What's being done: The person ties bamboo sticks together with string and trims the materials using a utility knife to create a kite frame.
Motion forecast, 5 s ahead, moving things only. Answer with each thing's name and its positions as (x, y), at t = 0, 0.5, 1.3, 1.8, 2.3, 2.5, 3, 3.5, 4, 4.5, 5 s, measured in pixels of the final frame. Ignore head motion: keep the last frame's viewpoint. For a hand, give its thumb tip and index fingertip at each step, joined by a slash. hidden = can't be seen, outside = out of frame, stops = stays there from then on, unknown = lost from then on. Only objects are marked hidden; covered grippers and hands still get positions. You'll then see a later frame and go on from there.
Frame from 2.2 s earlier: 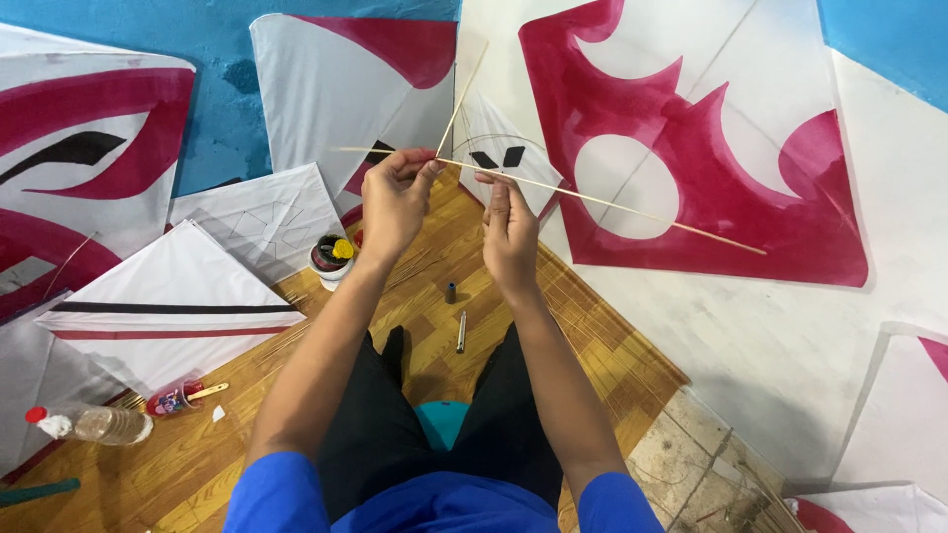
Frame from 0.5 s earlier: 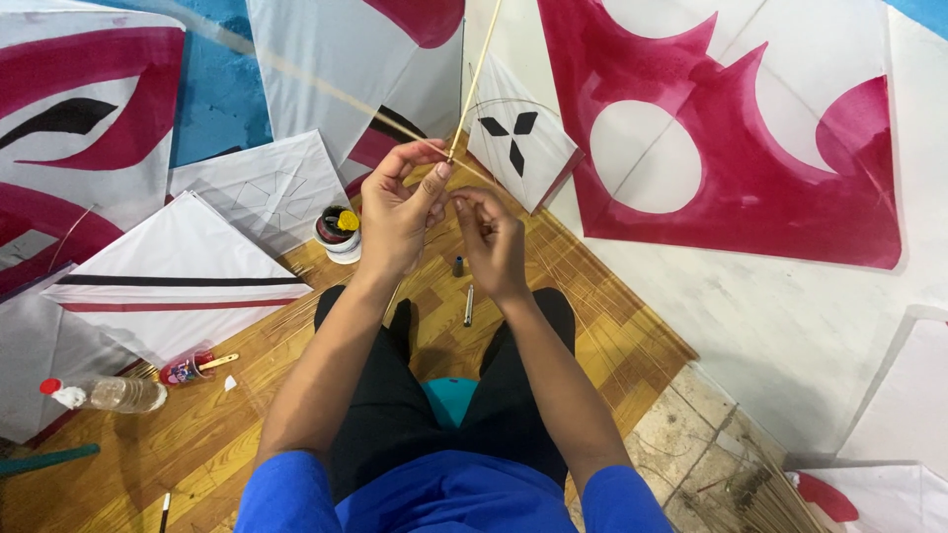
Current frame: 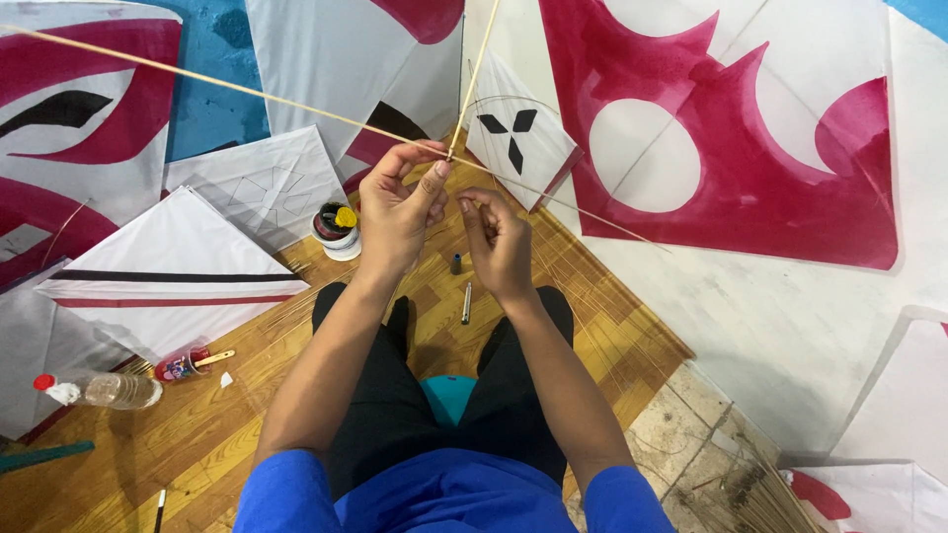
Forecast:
crossed bamboo stick kite frame: (449, 158) (428, 158) (477, 219) (421, 151) (446, 225) (476, 248) (407, 152) (467, 250) (406, 151) (470, 239) (417, 190)
left hand: (445, 158)/(441, 146) (421, 169)/(419, 156) (467, 225)/(481, 201) (416, 162)/(411, 126) (440, 229)/(451, 210) (468, 255)/(480, 233) (404, 161)/(397, 132) (456, 253)/(469, 237) (402, 156)/(396, 139) (461, 246)/(469, 223) (411, 193)/(412, 182)
right hand: (465, 203)/(457, 198) (522, 227)/(512, 217) (479, 155)/(475, 159) (465, 312)/(450, 311) (629, 106)/(631, 88) (558, 107)/(552, 104) (456, 316)/(450, 336) (579, 124)/(558, 127) (463, 304)/(449, 306) (539, 152)/(523, 162) (523, 289)/(503, 289)

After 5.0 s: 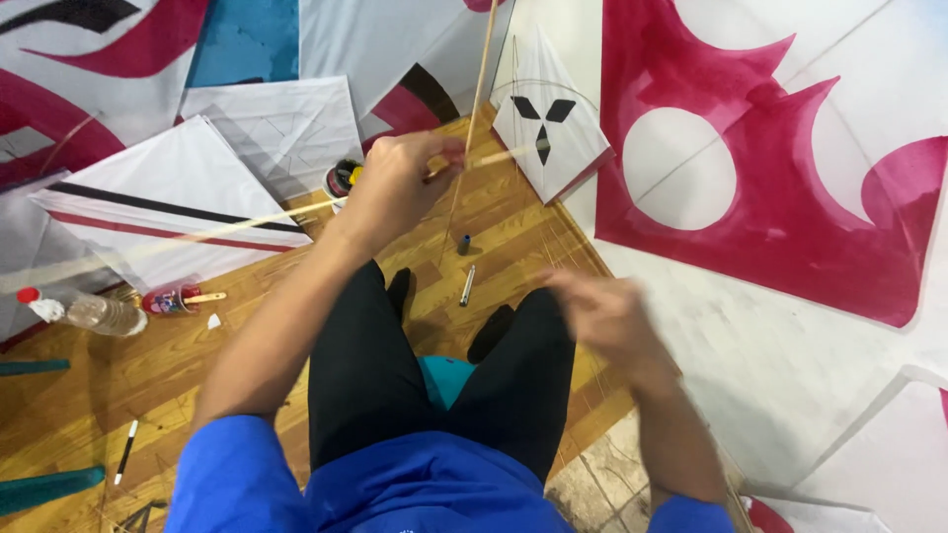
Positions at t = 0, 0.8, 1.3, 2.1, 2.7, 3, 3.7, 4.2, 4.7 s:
crossed bamboo stick kite frame: (464, 166) (463, 186) (501, 248) (481, 161) (487, 254) (450, 165) (378, 81) (270, 29) (414, 159)
left hand: (456, 168)/(461, 157) (452, 191)/(462, 179) (490, 250)/(505, 232) (475, 169)/(472, 146) (479, 250)/(494, 235) (435, 174)/(447, 162) (363, 89)/(368, 82) (262, 9)/outside (387, 162)/(411, 155)
right hand: (556, 289)/(536, 285) (572, 265)/(557, 266) (560, 179)/(544, 185) (507, 302)/(477, 308) (621, 183)/(611, 188) (625, 162)/(615, 179) (623, 228)/(611, 219) (548, 267)/(533, 267) (839, 86)/(802, 107)

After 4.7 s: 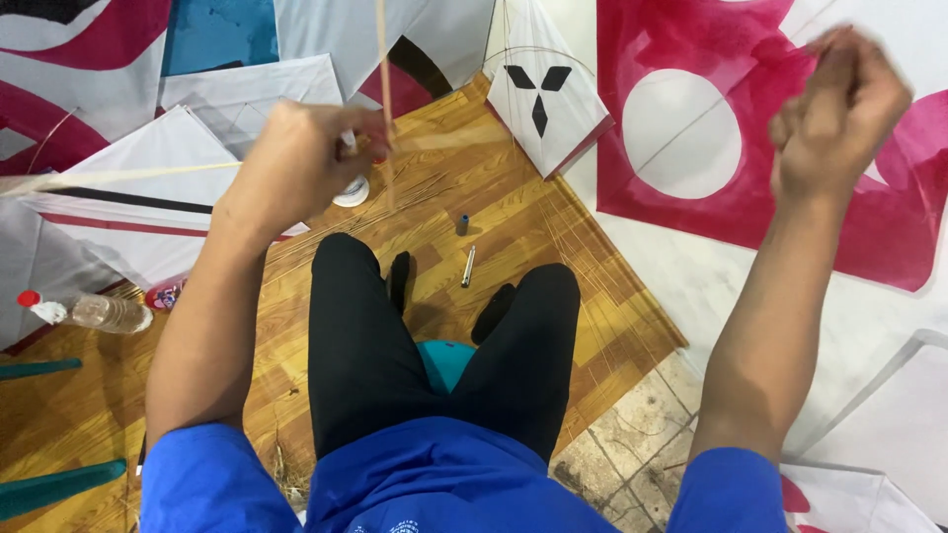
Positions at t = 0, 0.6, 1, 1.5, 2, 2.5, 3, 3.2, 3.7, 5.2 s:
crossed bamboo stick kite frame: (390, 145) (482, 150) (447, 98) (462, 149) (470, 175) (463, 163) (460, 160) (465, 161) (462, 148) (467, 124)
left hand: (361, 150)/(386, 141) (479, 168)/(479, 131) (442, 103)/(436, 92) (460, 156)/(455, 153) (465, 191)/(470, 177) (461, 177)/(456, 169) (460, 169)/(463, 168) (463, 171)/(466, 169) (461, 156)/(465, 159) (461, 133)/(470, 141)
right hand: (849, 38)/(807, 64) (567, 151)/(552, 165) (527, 228)/(524, 217) (487, 189)/(468, 192) (459, 193)/(481, 146) (507, 170)/(490, 163) (498, 179)/(480, 186) (504, 170)/(491, 179) (499, 159)/(483, 167) (541, 134)/(497, 142)

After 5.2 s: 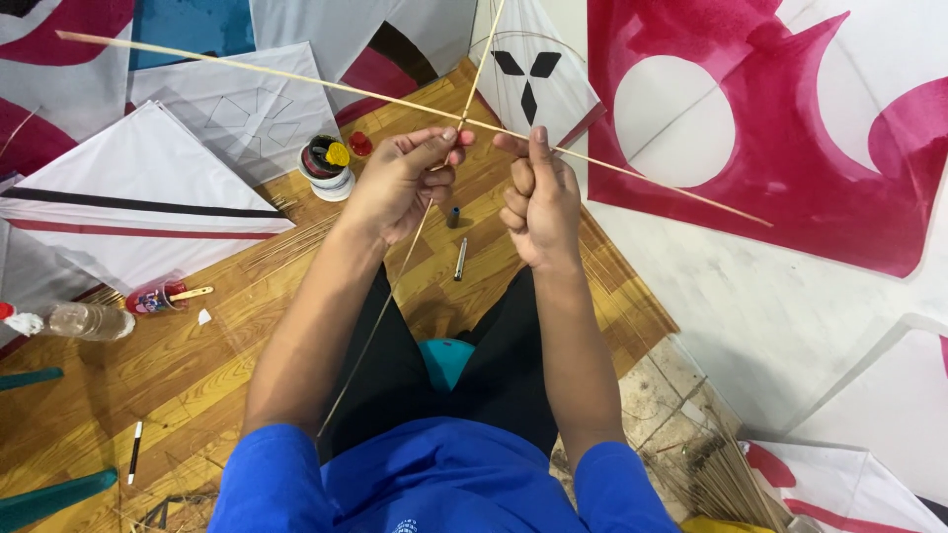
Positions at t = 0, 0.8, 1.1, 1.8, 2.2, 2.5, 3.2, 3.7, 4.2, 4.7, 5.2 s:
crossed bamboo stick kite frame: (462, 120) (453, 95) (458, 104) (472, 100) (468, 78) (463, 73) (421, 88) (436, 150) (489, 206) (427, 109) (456, 174)
left hand: (456, 130)/(465, 137) (454, 110)/(454, 115) (458, 118)/(456, 121) (467, 114)/(475, 118) (469, 94)/(469, 95) (464, 91)/(461, 84) (404, 99)/(412, 84) (429, 157)/(420, 163) (470, 204)/(471, 215) (415, 121)/(411, 130) (453, 171)/(437, 176)
right hand: (540, 129)/(494, 138) (487, 132)/(474, 126) (507, 127)/(489, 124) (529, 123)/(504, 117) (513, 120)/(484, 111) (519, 111)/(489, 98) (514, 173)/(500, 155) (587, 139)/(588, 118) (450, 154)/(451, 145) (461, 245)/(455, 236) (538, 120)/(531, 137)

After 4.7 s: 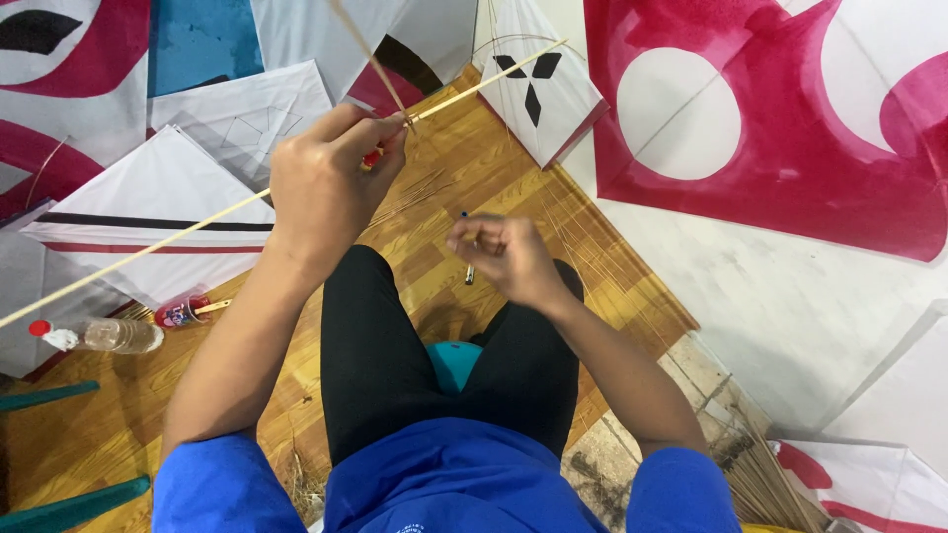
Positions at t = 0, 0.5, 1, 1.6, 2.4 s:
crossed bamboo stick kite frame: (410, 120) (444, 181) (462, 227) (437, 206) (438, 172)
left hand: (400, 132)/(396, 141) (440, 178)/(425, 184) (459, 230)/(451, 224) (439, 212)/(428, 203) (444, 179)/(438, 178)
right hand: (454, 250)/(449, 242) (510, 124)/(509, 141) (490, 119)/(498, 113) (546, 139)/(535, 137) (437, 237)/(443, 197)

